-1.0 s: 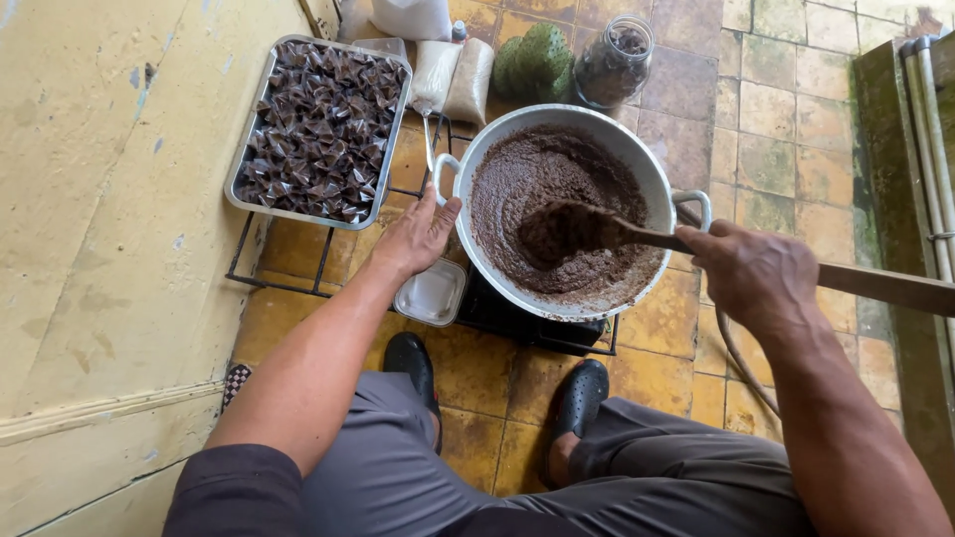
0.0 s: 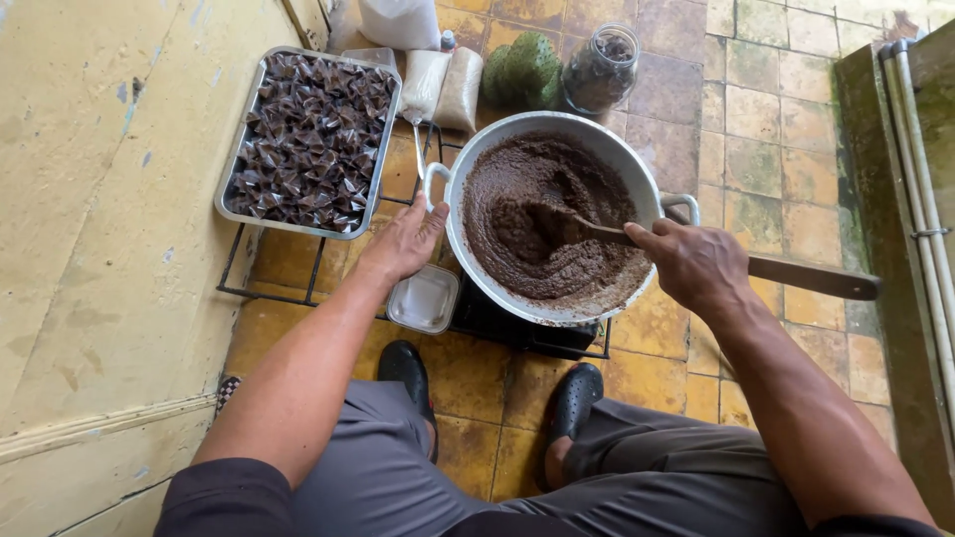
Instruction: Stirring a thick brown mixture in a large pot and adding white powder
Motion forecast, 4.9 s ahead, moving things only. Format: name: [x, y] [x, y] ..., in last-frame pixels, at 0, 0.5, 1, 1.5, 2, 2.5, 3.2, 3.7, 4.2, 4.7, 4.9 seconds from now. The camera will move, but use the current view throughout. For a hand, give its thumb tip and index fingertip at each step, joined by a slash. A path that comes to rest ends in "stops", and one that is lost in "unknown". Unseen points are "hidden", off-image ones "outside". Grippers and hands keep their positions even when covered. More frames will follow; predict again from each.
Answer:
long wooden stirring paddle: [686, 252] [753, 281] [686, 285] [680, 265] [741, 280] [691, 316] [664, 278] [724, 290] [684, 326] [643, 285] [673, 290]
right hand: [654, 250]/[630, 230] [736, 284]/[719, 276] [640, 277]/[637, 262] [644, 253]/[621, 237] [704, 270]/[680, 251] [646, 314]/[652, 322] [630, 264]/[619, 252] [697, 279]/[680, 261] [645, 320]/[641, 317] [625, 280]/[624, 284] [642, 286]/[645, 290]

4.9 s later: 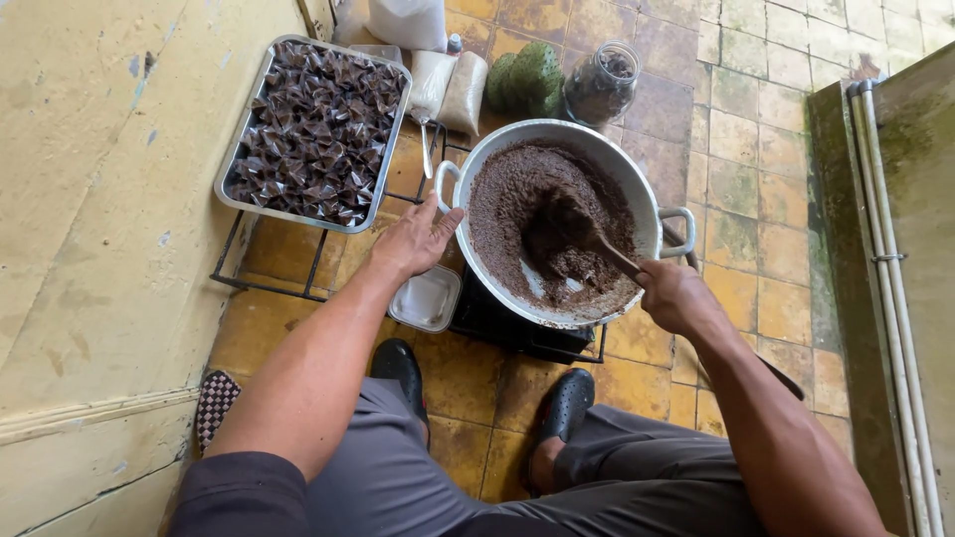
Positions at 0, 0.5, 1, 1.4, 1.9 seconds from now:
long wooden stirring paddle: [668, 295] [739, 325] [617, 305] [653, 280] [708, 314]
right hand: [640, 291]/[641, 295] [695, 310]/[671, 293] [597, 295]/[587, 275] [619, 271]/[612, 267] [672, 299]/[653, 293]

